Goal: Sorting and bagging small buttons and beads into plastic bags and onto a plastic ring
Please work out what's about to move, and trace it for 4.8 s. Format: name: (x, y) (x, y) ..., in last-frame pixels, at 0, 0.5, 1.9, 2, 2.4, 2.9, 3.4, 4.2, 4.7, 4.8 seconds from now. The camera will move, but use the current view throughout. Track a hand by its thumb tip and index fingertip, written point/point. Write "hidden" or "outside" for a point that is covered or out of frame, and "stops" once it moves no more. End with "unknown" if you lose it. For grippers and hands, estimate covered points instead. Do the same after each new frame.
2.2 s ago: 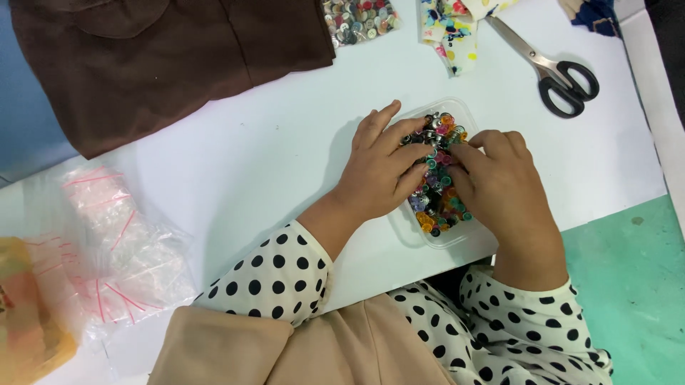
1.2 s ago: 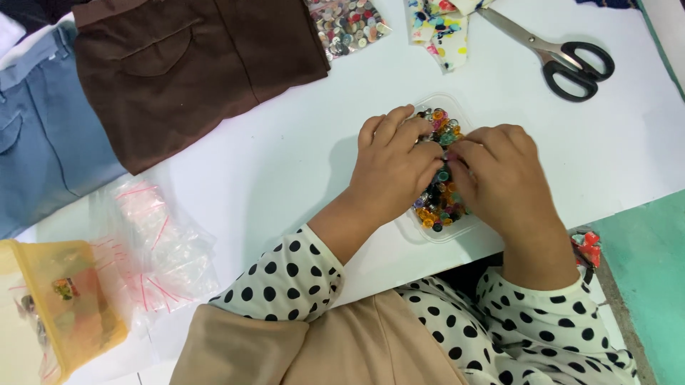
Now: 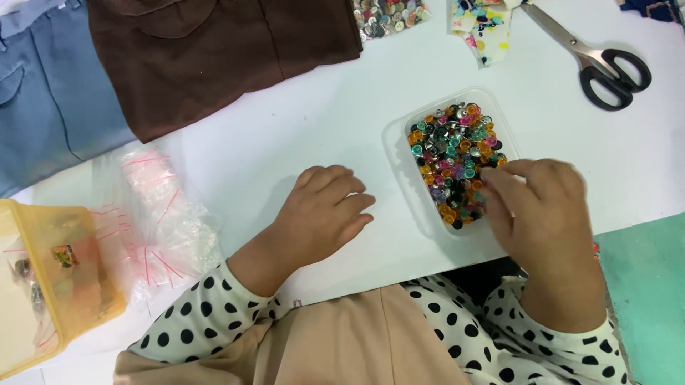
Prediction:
pink button: hidden hidden hidden hidden hidden hidden (483, 174) (420, 232) (342, 208) (340, 204)
pink button: hidden hidden hidden hidden hidden hidden hidden (371, 202) (315, 214) (315, 213)
left hand: (371, 215)/(366, 202) (443, 172)/(433, 177) (320, 216)/(313, 217) (322, 217)/(314, 217) (342, 225)/(341, 217) (425, 194)/(421, 176) (426, 154)/(413, 165) (366, 195)/(366, 200) (313, 215)/(313, 208) (312, 215)/(313, 205)
right hand: (486, 185)/(487, 173) (458, 171)/(468, 162) (344, 215)/(346, 207) (343, 217)/(345, 208) (425, 204)/(425, 197) (446, 168)/(453, 169) (487, 172)/(489, 173) (421, 233)/(425, 226) (343, 202)/(344, 197) (343, 203)/(344, 198)

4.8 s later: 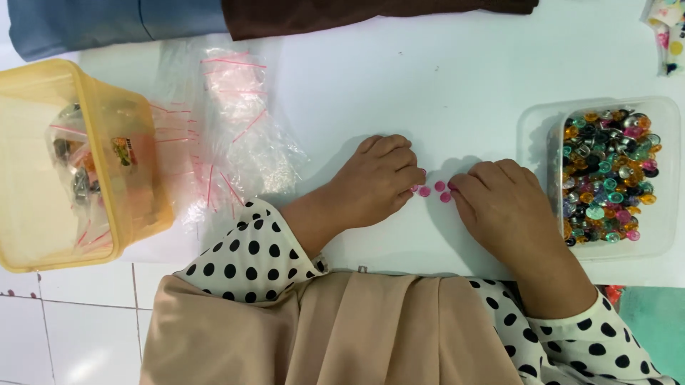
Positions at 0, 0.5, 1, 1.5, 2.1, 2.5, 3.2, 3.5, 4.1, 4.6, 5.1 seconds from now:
pink button: hidden hidden hidden hidden hidden hidden (520, 224) (432, 186) stops
left hand: (409, 188)/(416, 179) (418, 205)/(438, 177) (427, 207)/(440, 181) (543, 221)/(566, 204) (587, 169)/(591, 181) (634, 177)/(617, 184) (406, 158)/(406, 157) (407, 171)/(401, 165) (398, 194)/(410, 170) (402, 196)/(408, 174) (397, 194)/(402, 187)
right hand: (459, 188)/(460, 182) (442, 200)/(448, 192) (532, 214)/(548, 196) outside (668, 162)/(674, 157) (664, 164)/(668, 155) (529, 218)/(534, 218) (431, 177)/(434, 173) (428, 199)/(438, 171) (437, 191)/(443, 167) (424, 195)/(426, 174)

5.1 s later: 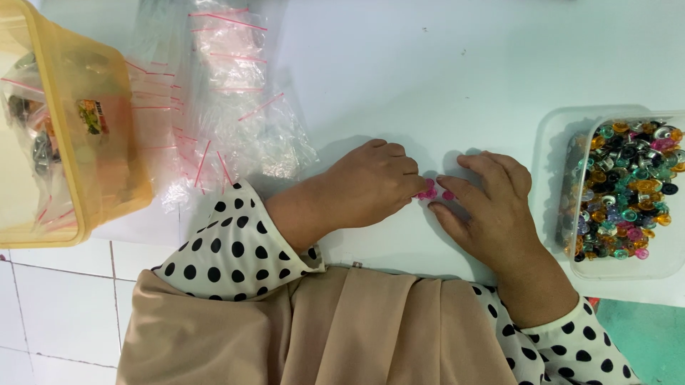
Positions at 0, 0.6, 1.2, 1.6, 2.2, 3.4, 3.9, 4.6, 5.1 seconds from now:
pink button: hidden hidden (487, 208) hidden hidden hidden hidden hidden (466, 199)
pink button: hidden hidden (491, 197) hidden hidden hidden hidden hidden (466, 187)
left hand: (406, 194)/(413, 187) (413, 189)/(413, 185) (441, 223)/(444, 212) (595, 257)/(587, 257) (618, 211)/(614, 225) (413, 189)/(413, 182) (420, 223)/(425, 172) (423, 207)/(431, 197) (428, 198)/(431, 195)
right hand: (435, 198)/(441, 176) (428, 200)/(435, 181) outside (660, 252)/(674, 245) (648, 237)/(662, 241) (447, 186)/(449, 177) (448, 196)/(451, 176) (456, 203)/(463, 181) (464, 202)/(473, 182)

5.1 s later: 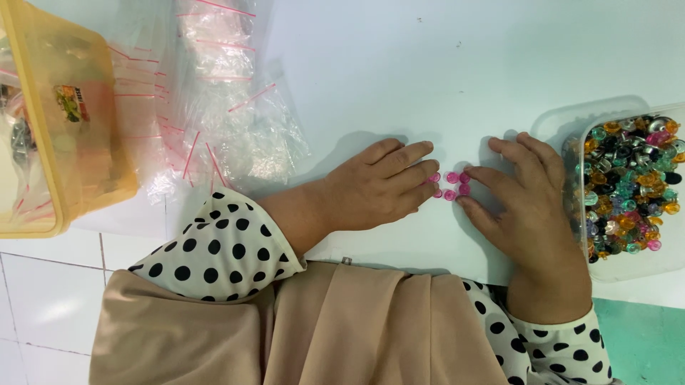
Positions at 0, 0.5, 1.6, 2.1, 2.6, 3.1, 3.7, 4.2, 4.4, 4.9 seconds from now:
left hand: (425, 188)/(429, 184) (426, 204)/(441, 188) (413, 169)/(402, 174) (394, 161)/(396, 175) (412, 172)/(418, 180) (404, 169)/(409, 182) (412, 170)/(410, 179) (413, 170)/(416, 178) (410, 169)/(413, 180) (407, 166)/(412, 179)
right hand: (462, 192)/(471, 172) (455, 193)/(464, 172) (418, 186)/(428, 175) (476, 173)/(472, 160) (483, 174)/(477, 163) (453, 193)/(455, 178) (443, 192)/(442, 178) (429, 207)/(437, 177) (437, 202)/(454, 174) (477, 186)/(467, 179)

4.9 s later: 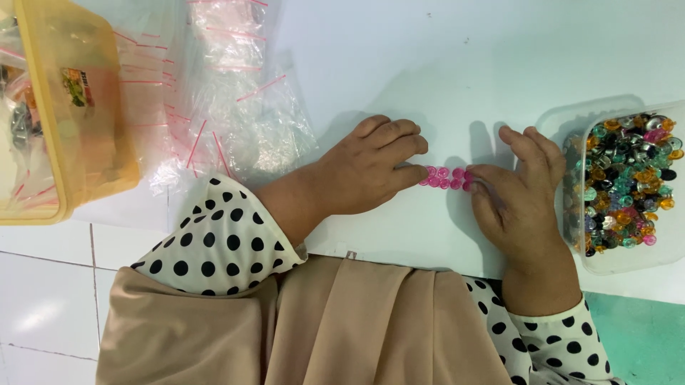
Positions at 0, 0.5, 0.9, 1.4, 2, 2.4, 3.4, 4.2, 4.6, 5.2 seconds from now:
left hand: (414, 158)/(418, 171) (427, 177)/(412, 187) (414, 170)/(422, 180) (414, 164)/(422, 175) (428, 173)/(410, 183) (417, 173)/(422, 180) (402, 153)/(410, 167) (432, 344)/(422, 351) (327, 251)/(325, 234) (305, 215)/(299, 186)
right hand: (479, 180)/(470, 173) (498, 171)/(473, 173) (504, 173)/(473, 175) (466, 184)/(463, 174) (449, 181)/(448, 170) (433, 183)/(435, 168) (500, 164)/(480, 162) (468, 178)/(465, 184) (461, 179)/(458, 180) (444, 169)/(442, 158)

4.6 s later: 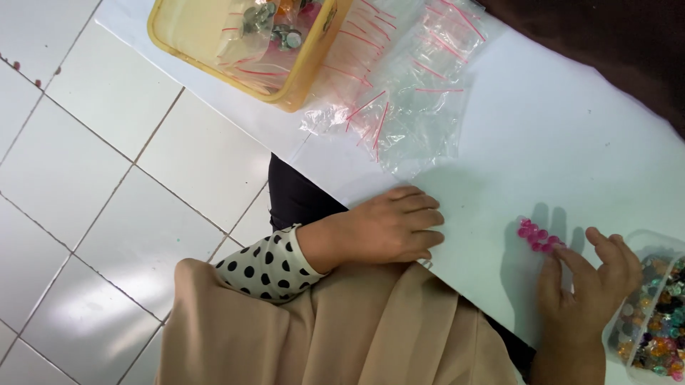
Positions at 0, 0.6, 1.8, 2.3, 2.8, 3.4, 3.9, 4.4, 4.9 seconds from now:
small clear zip bag: hidden hidden hidden hidden hidden (516, 134) (602, 161) (625, 172) (614, 201)
left hand: (434, 250)/(438, 235) (418, 213)/(435, 186) (431, 87)/(450, 88) (440, 93)/(434, 78) (405, 189)/(419, 159) (412, 196)/(424, 157) (591, 168)/(597, 172) (588, 172)/(590, 174) (586, 189)/(604, 176)
right hand: (560, 251)/(558, 250) (551, 235)/(556, 225) (585, 220)/(584, 209) (584, 215)/(587, 204) (454, 137)/(451, 114) (560, 142)/(563, 141) (635, 205)/(628, 205) (642, 200)/(679, 182) (632, 205)/(643, 213)

